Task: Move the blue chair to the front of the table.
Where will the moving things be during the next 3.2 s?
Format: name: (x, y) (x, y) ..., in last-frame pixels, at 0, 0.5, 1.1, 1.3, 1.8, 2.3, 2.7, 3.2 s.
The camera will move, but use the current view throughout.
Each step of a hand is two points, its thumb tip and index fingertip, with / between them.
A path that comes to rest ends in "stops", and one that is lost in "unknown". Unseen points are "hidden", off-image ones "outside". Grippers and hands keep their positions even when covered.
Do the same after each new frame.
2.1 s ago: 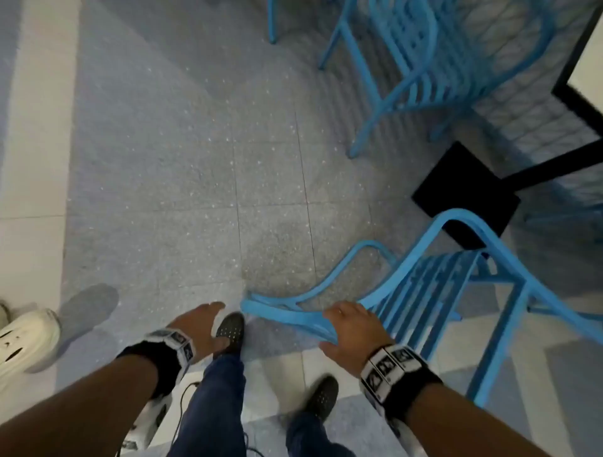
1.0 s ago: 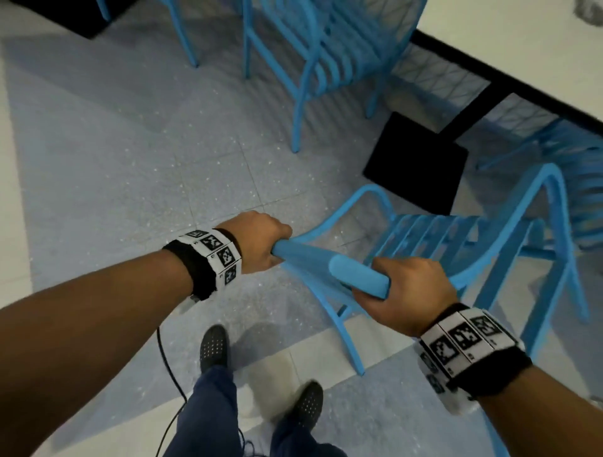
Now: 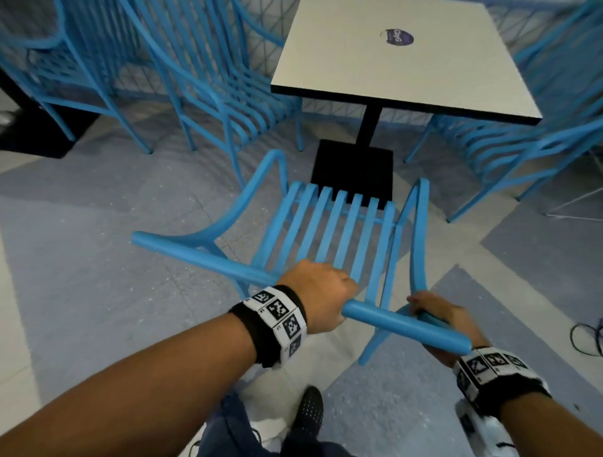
blue slatted armchair: (325, 245) (337, 267) (339, 274) (342, 277) (349, 234) (351, 184) (358, 166) (378, 173)
left hand: (346, 309)/(344, 297) (381, 352)/(382, 341) (257, 309)/(250, 294) (268, 320)/(262, 302) (314, 281)/(304, 267) (325, 217)/(317, 209) (333, 197)/(326, 190) (335, 199)/(327, 192)
right hand: (407, 329)/(404, 313) (458, 374)/(443, 337) (388, 369)/(393, 345) (409, 368)/(416, 361) (439, 301)/(442, 298) (434, 238)/(437, 237) (437, 221)/(437, 219) (437, 225)/(448, 228)

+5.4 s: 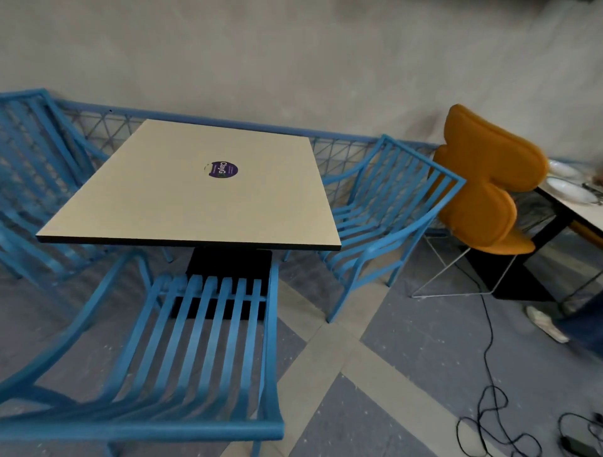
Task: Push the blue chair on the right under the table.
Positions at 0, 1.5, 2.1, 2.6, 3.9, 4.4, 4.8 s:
blue slatted armchair: (377, 221) (377, 221) (382, 209) (381, 220) (358, 227) stops

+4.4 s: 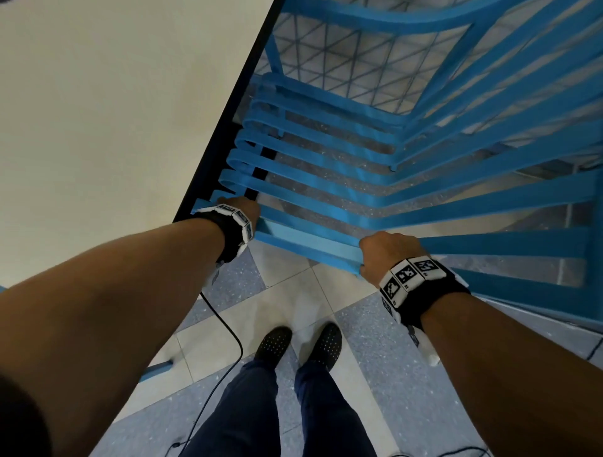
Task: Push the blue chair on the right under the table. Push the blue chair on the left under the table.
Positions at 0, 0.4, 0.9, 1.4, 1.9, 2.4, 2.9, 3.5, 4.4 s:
blue slatted armchair: (391, 174) (390, 177) (398, 163) stops

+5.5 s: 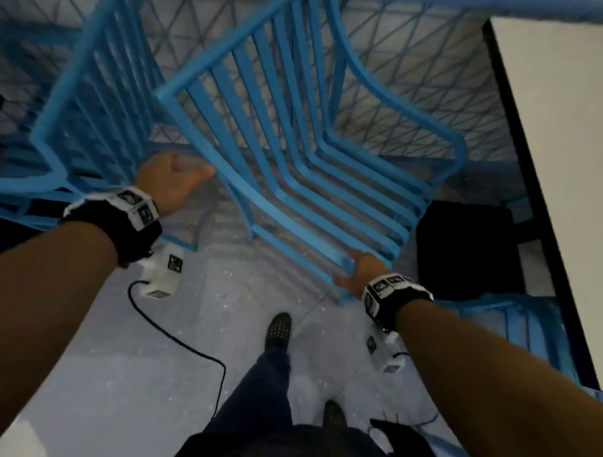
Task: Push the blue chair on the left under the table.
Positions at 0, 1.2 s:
blue slatted armchair: (316, 170) (347, 186)
left hand: (221, 157)/(192, 161) (288, 176)/(281, 181)
right hand: (333, 281)/(351, 257) (432, 263)/(431, 256)

